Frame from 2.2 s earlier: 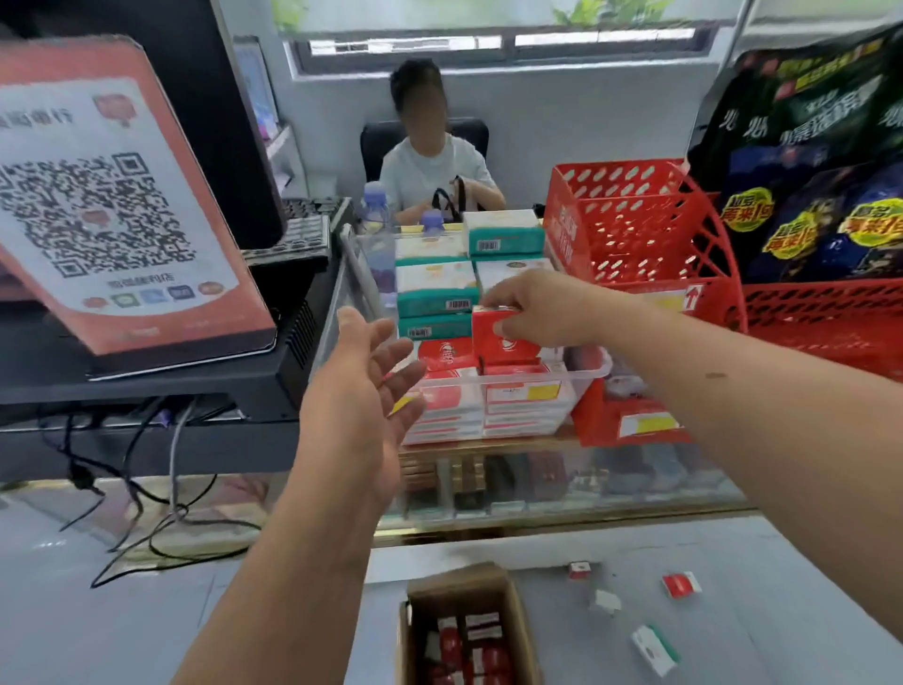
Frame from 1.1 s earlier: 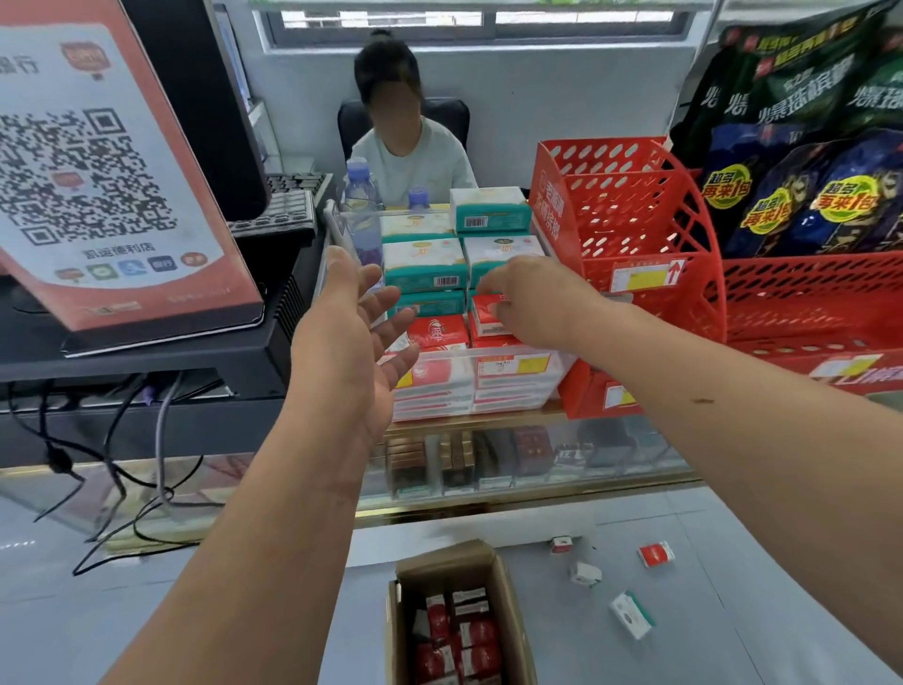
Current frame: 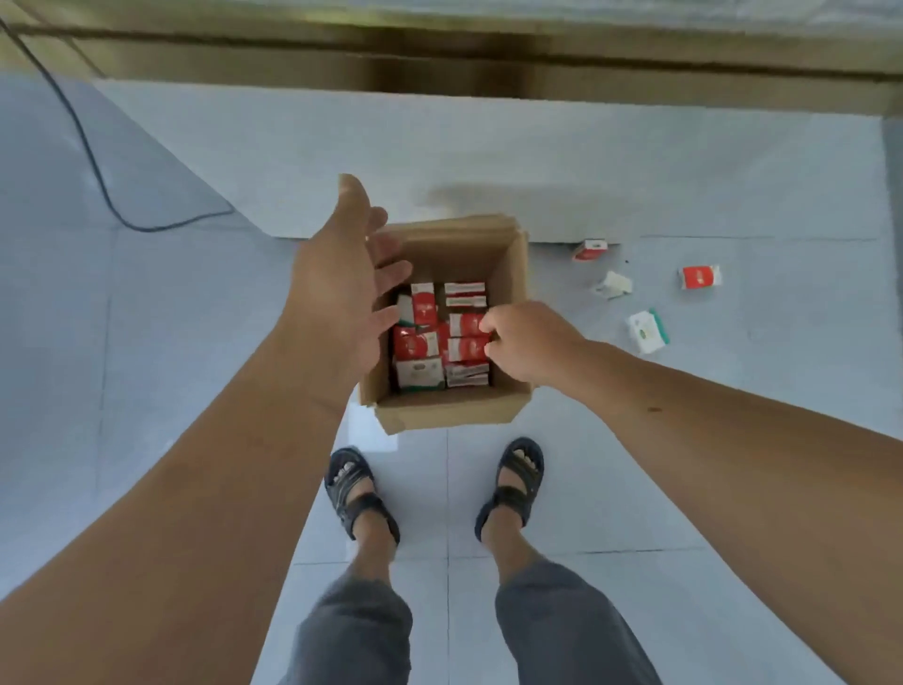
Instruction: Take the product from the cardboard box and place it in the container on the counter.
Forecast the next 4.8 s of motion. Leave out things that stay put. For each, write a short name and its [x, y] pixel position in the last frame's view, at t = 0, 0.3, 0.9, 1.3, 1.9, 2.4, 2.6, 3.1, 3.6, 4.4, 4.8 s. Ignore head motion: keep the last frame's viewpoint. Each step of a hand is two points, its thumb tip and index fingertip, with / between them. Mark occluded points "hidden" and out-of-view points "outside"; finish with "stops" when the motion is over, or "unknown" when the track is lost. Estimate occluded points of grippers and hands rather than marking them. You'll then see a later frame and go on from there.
red and white tissue pack: [416, 343] [416, 343] [416, 343] [407, 340] [431, 301] hidden hidden hidden hidden hidden hidden
left hand: [352, 180]/[394, 219] [390, 253]/[405, 270] [393, 257]/[407, 264] [391, 253]/[405, 261] [369, 177]/[411, 203] unknown
right hand: [491, 338]/[490, 341] [447, 351]/[443, 342] [419, 363]/[415, 345] [422, 355]/[419, 339] [441, 314]/[447, 287] unknown

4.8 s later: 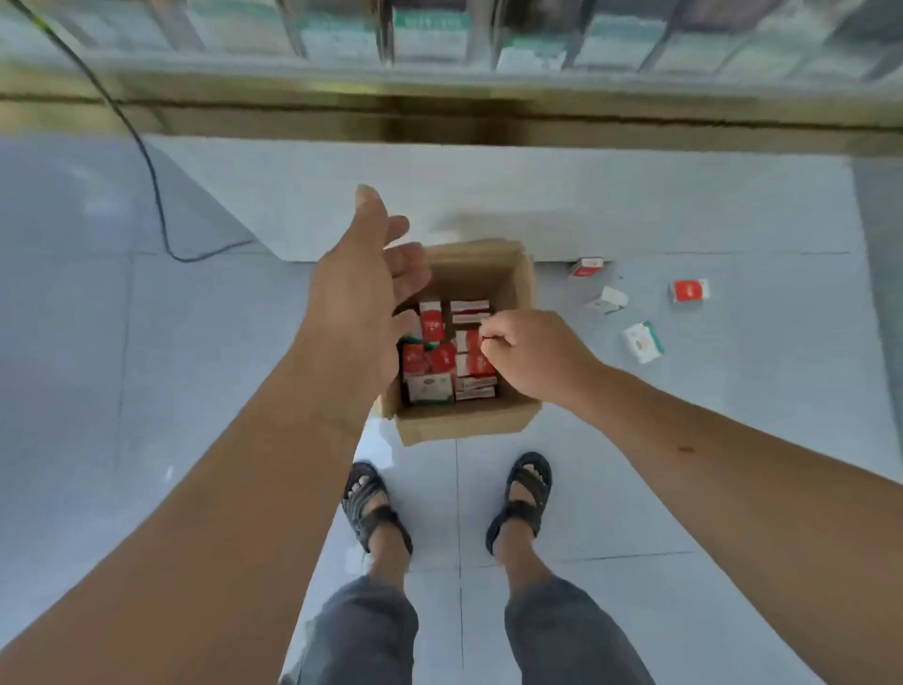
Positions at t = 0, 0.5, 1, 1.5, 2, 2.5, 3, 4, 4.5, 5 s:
white and teal tissue pack: [429, 387] [429, 387] [433, 393] [465, 355] [718, 179] hidden hidden hidden hidden hidden
left hand: [364, 188]/[415, 223] [406, 298]/[416, 306] [411, 292]/[424, 299] [408, 234]/[443, 255] unknown
right hand: [495, 337]/[496, 356] [437, 388]/[429, 376] [430, 393]/[425, 376] [470, 366]/[457, 335] [774, 208]/[811, 51] unknown

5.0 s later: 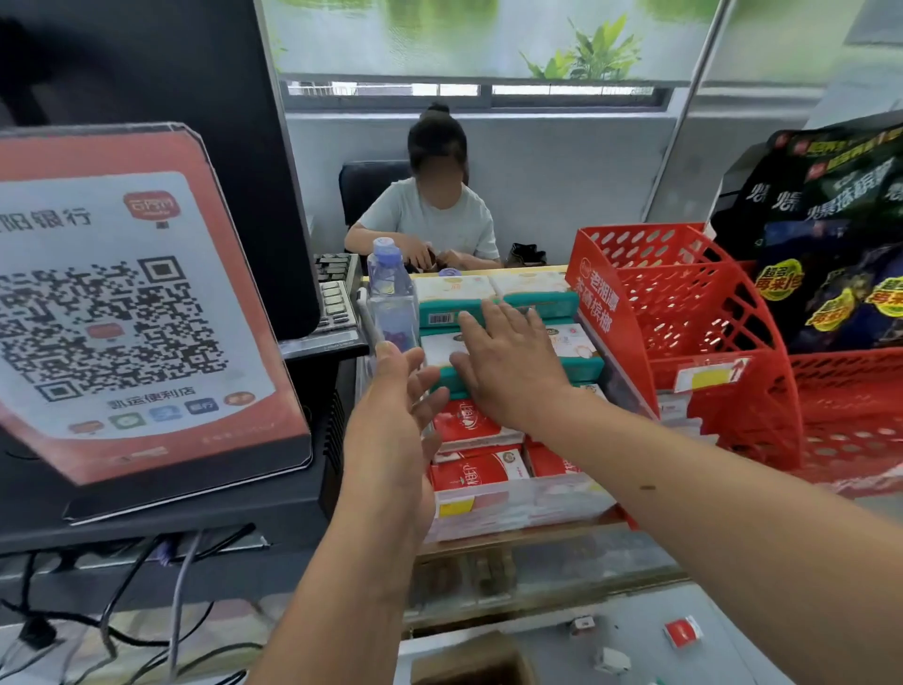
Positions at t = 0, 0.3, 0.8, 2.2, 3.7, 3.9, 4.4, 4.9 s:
red and white tissue pack: outside outside outside outside [550, 667] [575, 600] [577, 400] [565, 398]
left hand: [384, 338]/[430, 349] [367, 391]/[427, 393] [431, 666]/[481, 660] outside [423, 633]/[487, 633] [398, 578]/[465, 569] [438, 420]/[496, 429] [455, 401]/[496, 410]
right hand: [454, 352]/[463, 307] [495, 398]/[508, 370] [569, 649]/[559, 592] outside outside/[552, 634] [588, 655]/[570, 556] [589, 426]/[577, 377] [600, 406]/[561, 393]

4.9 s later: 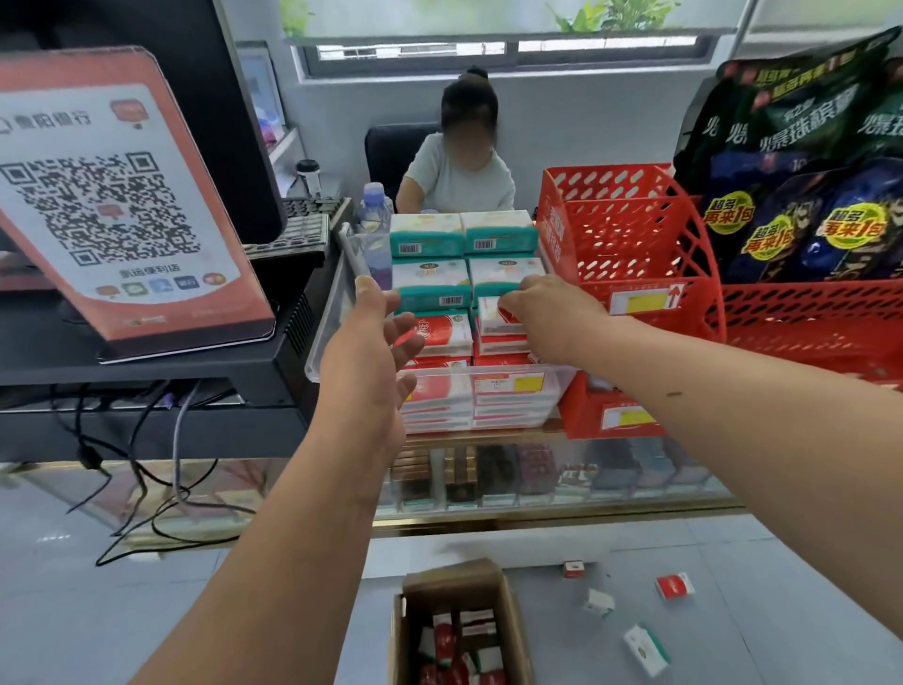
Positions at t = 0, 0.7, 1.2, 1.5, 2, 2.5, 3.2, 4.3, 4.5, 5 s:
red and white tissue pack: [505, 315] hidden hidden hidden hidden hidden [525, 316] stops
red and white tissue pack: outside outside outside outside outside [464, 673] [452, 548] [423, 319] [434, 319] [434, 319]
left hand: [363, 278]/[409, 297] [381, 514]/[411, 522] [421, 610]/[431, 618] [423, 613]/[431, 621] [423, 612]/[434, 617] [411, 599]/[429, 606] [345, 506]/[392, 511] [305, 305]/[355, 313] [297, 317]/[351, 325] [342, 479]/[384, 488]
right hand: [536, 323]/[506, 313] [482, 609]/[477, 587] outside/[476, 678] outside/[473, 682] outside/[475, 676] [467, 681]/[463, 666] [453, 562]/[455, 537] [429, 321]/[419, 314] [428, 309]/[420, 291] [447, 502]/[443, 491]

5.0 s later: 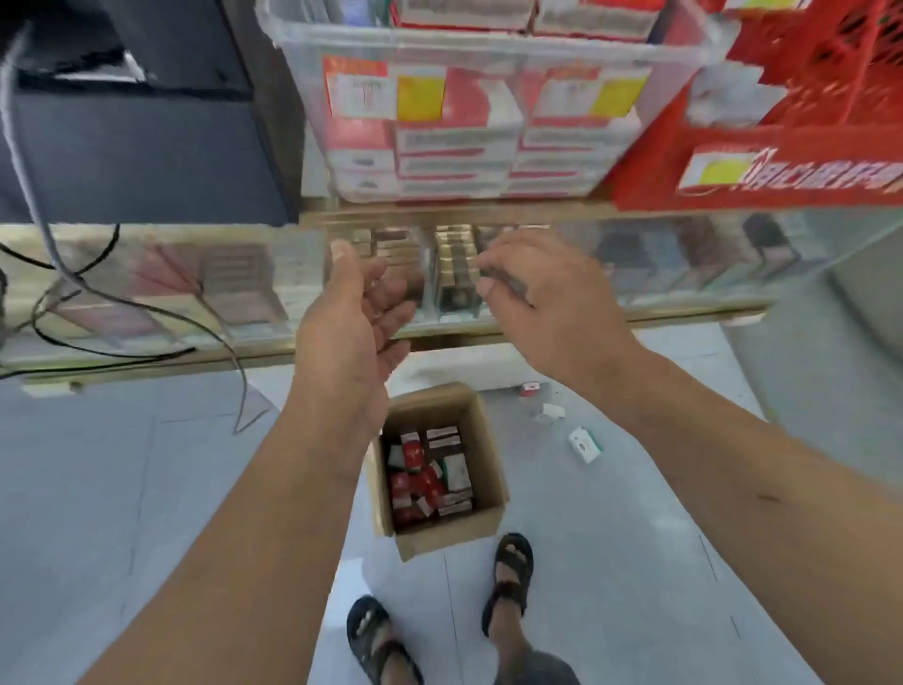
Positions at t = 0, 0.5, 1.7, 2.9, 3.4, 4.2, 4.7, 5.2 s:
red and white tissue pack: [456, 497] [456, 497] [443, 497] [505, 350] outside [346, 6] [340, 40] [338, 41]
left hand: [340, 244]/[398, 264] [389, 399]/[408, 409] [404, 442]/[413, 448] [377, 310]/[418, 318] [359, 139]/[425, 157] [351, 163]/[395, 172] [336, 190]/[377, 198] [350, 220]/[386, 229]
right hand: [487, 278]/[477, 268] [462, 423]/[454, 416] [447, 499]/[444, 489] [510, 359]/[510, 334] outside outside [381, 20]/[382, 21] outside/[356, 27]

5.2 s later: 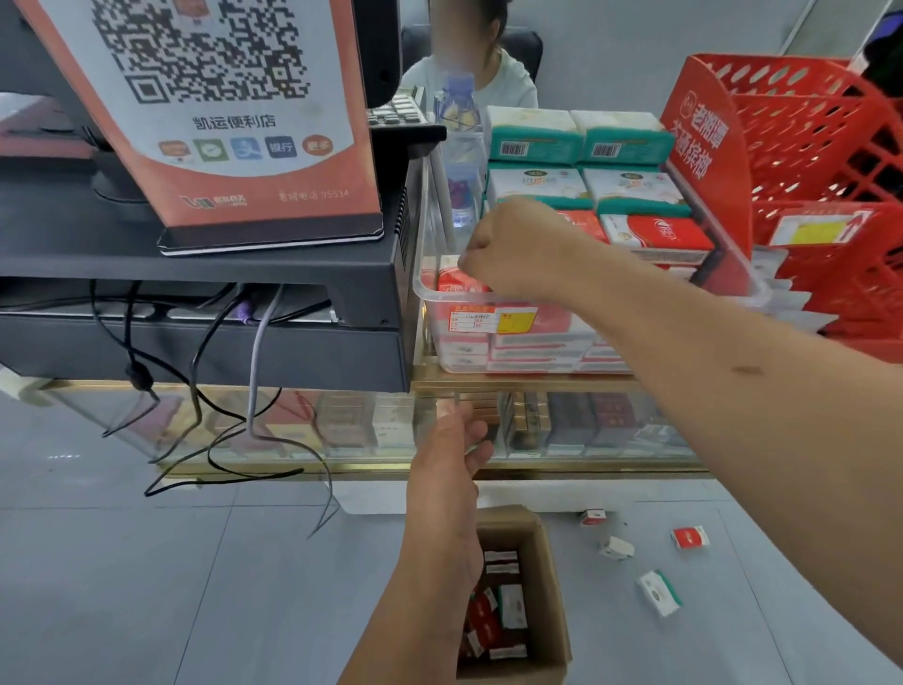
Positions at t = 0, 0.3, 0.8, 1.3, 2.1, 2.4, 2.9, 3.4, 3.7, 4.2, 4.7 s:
red and white tissue pack: [478, 583] [478, 583] [478, 583] [478, 583] [479, 576] [503, 587] [581, 620] [631, 469] [552, 219] [457, 256] [464, 264]
left hand: [453, 405]/[479, 406] [465, 436]/[494, 446] [473, 528]/[489, 538] [456, 564]/[461, 568] [457, 560]/[460, 561] [468, 549]/[483, 560] [497, 509]/[522, 517] [451, 392]/[504, 411] [442, 367]/[495, 376] [438, 353]/[487, 360] [448, 374]/[489, 385]
right hand: [471, 254]/[472, 268] [546, 336]/[535, 328] [533, 548]/[528, 555] [476, 604]/[477, 600] [472, 568]/[480, 568] [489, 577]/[499, 574] [543, 544]/[557, 536] [614, 398]/[612, 390] [545, 182]/[555, 190] [475, 245]/[487, 236] [521, 233]/[513, 230]

